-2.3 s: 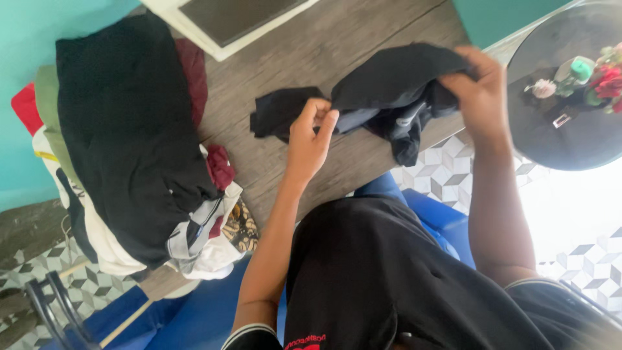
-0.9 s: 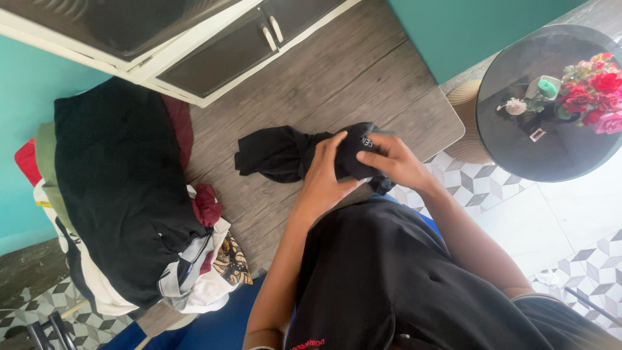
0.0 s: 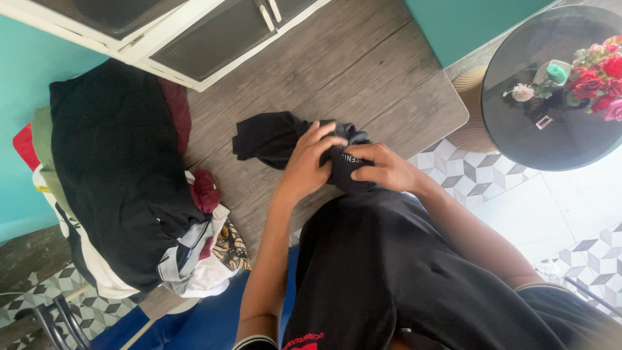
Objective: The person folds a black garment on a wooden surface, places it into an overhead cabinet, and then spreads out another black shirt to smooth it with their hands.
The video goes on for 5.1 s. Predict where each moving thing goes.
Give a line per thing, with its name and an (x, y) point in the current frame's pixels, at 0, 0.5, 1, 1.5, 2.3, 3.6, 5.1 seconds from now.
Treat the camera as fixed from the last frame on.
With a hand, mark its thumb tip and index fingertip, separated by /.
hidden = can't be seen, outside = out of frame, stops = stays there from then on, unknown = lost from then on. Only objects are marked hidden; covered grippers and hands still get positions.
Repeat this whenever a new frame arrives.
black T-shirt with round logo: (330, 154) (325, 145) (341, 139) (367, 132) (349, 142) (350, 54) (349, 101)
left hand: (326, 164)/(343, 140) (296, 121)/(289, 116) (305, 131)/(300, 127) (309, 98)/(286, 123) (333, 146)/(322, 107) (310, 15)/outside (323, 167)/(332, 174)
right hand: (354, 176)/(345, 169) (362, 145)/(364, 139) (395, 134)/(383, 118) (432, 116)/(428, 124) (398, 134)/(389, 134) (410, 9)/outside (360, 185)/(354, 178)

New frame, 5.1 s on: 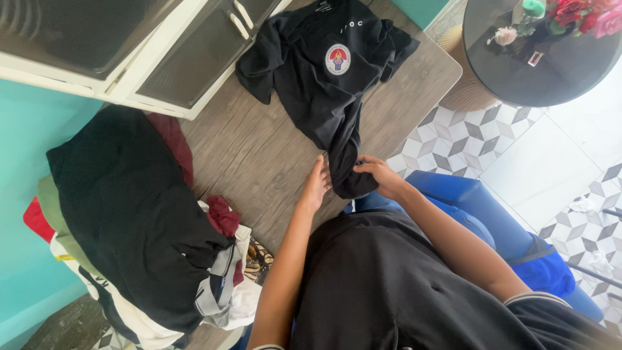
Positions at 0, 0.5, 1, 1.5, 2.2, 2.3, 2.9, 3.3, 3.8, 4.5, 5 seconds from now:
black T-shirt with round logo: (326, 86) (322, 97) (323, 101) (323, 100) (323, 101) (322, 102) (315, 110) (308, 120) (312, 132) (326, 105) (319, 68)
left hand: (318, 158)/(330, 162) (333, 152)/(344, 154) (327, 160)/(339, 157) (274, 176)/(276, 166) (306, 164)/(308, 160) (288, 169)/(289, 167) (299, 169)/(286, 147) (307, 193)/(287, 175) (291, 161)/(277, 145) (286, 99)/(271, 79) (281, 65)/(262, 45)
right hand: (357, 167)/(350, 161) (369, 153)/(357, 159) (345, 155)/(346, 159) (384, 128)/(376, 128) (359, 164)/(357, 165) (367, 159)/(362, 158) (358, 159)/(361, 136) (362, 164)/(359, 140) (376, 117)/(384, 94) (350, 65)/(348, 38) (331, 17)/outside

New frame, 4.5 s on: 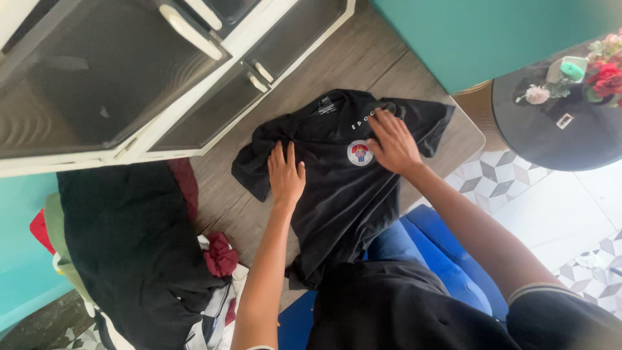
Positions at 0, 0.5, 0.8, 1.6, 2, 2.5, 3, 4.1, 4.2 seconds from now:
black T-shirt with round logo: (340, 177) (339, 138) (334, 143) (332, 160) (335, 171) (336, 178) (335, 178) (328, 188) (328, 188)
left hand: (301, 162)/(288, 142) (300, 129)/(284, 108) (335, 191)/(323, 170) (317, 235)/(311, 235) (293, 229)/(294, 223) (310, 249)/(309, 233) (304, 252)/(306, 238) (299, 262)/(293, 245) (298, 260)/(291, 245)
right hand: (370, 143)/(372, 117) (358, 90)/(366, 61) (343, 175)/(343, 148) (383, 220)/(389, 219) (412, 223)/(403, 219) (404, 234)/(412, 222) (354, 239)/(354, 216) (308, 256)/(302, 237) (308, 252)/(302, 233)

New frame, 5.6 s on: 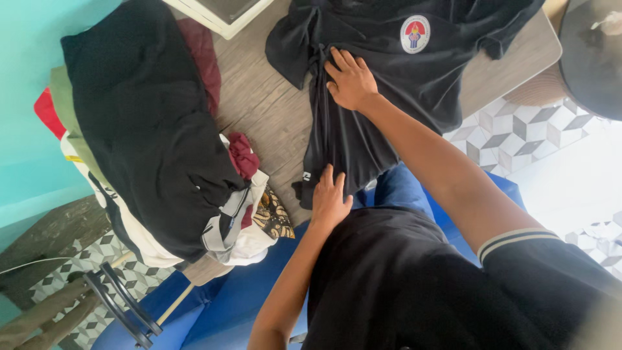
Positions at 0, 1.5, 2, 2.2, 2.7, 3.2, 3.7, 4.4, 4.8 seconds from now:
black T-shirt with round logo: (387, 76) (398, 66) (398, 69) (393, 68) (378, 63) (385, 72) (393, 56) (417, 50) (400, 64)
left hand: (351, 196)/(341, 170) (381, 128)/(379, 96) (368, 85)/(365, 63) (330, 46)/(315, 12) (272, 36)/(263, 31) outside outside (383, 101)/(369, 74) (381, 156)/(371, 134)
right hand: (330, 85)/(327, 61) (477, 137)/(471, 133) (476, 126)/(481, 121) (490, 97)/(504, 87) (496, 61)/(507, 47) outside/(516, 12) outside (476, 37)/(505, 1) (420, 62)/(436, 23)

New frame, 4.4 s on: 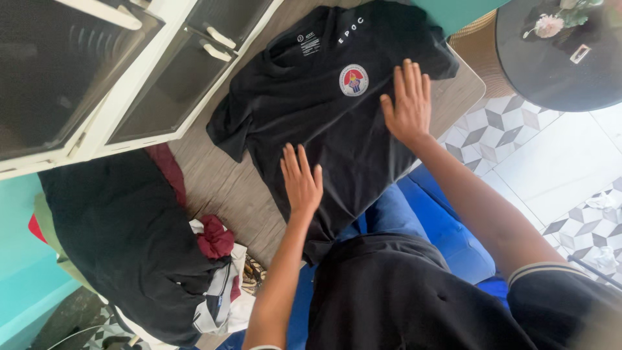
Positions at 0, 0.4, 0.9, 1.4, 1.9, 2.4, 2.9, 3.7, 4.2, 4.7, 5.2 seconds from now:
black T-shirt with round logo: (335, 119) (325, 132) (319, 140) (313, 140) (314, 137) (318, 136) (307, 153) (312, 148) (322, 148) stops
left hand: (319, 165)/(300, 146) (330, 213)/(317, 195) (228, 149)/(208, 139) (209, 146)/(206, 149) (216, 151)/(217, 153) (209, 152)/(211, 159) (270, 180)/(248, 165) (300, 210)/(282, 194) (301, 209)/(281, 193) (252, 179)/(236, 168) (197, 166)/(194, 161)
right hand: (384, 99)/(398, 67) (341, 128)/(344, 96) (335, 146)/(335, 118) (333, 146)/(333, 116) (332, 145)/(332, 115) (334, 144)/(334, 112) (285, 159)/(274, 131) (306, 209)/(299, 184) (384, 152)/(395, 125) (326, 194)/(325, 169) (327, 196)/(324, 172)

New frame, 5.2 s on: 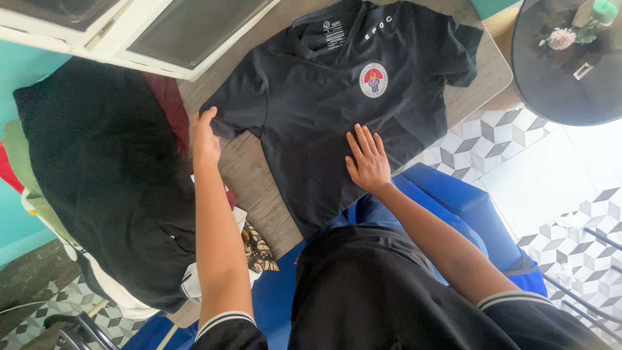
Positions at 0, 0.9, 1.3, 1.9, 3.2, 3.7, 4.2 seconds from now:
black T-shirt with round logo: (345, 109) (346, 109) (347, 109) (346, 107) (334, 111) (350, 89) (357, 77)
left hand: (213, 108)/(210, 104) (228, 135)/(228, 123) (207, 122)/(221, 132) (210, 111)/(214, 117) (285, 109)/(256, 100) (265, 68)/(234, 60) (342, 106)/(320, 89)
right hand: (348, 158)/(349, 132) (348, 157)/(350, 132) (349, 155)/(351, 130) (349, 155)/(350, 129) (361, 126)/(368, 100) (421, 20)/outside (372, 96)/(368, 65)

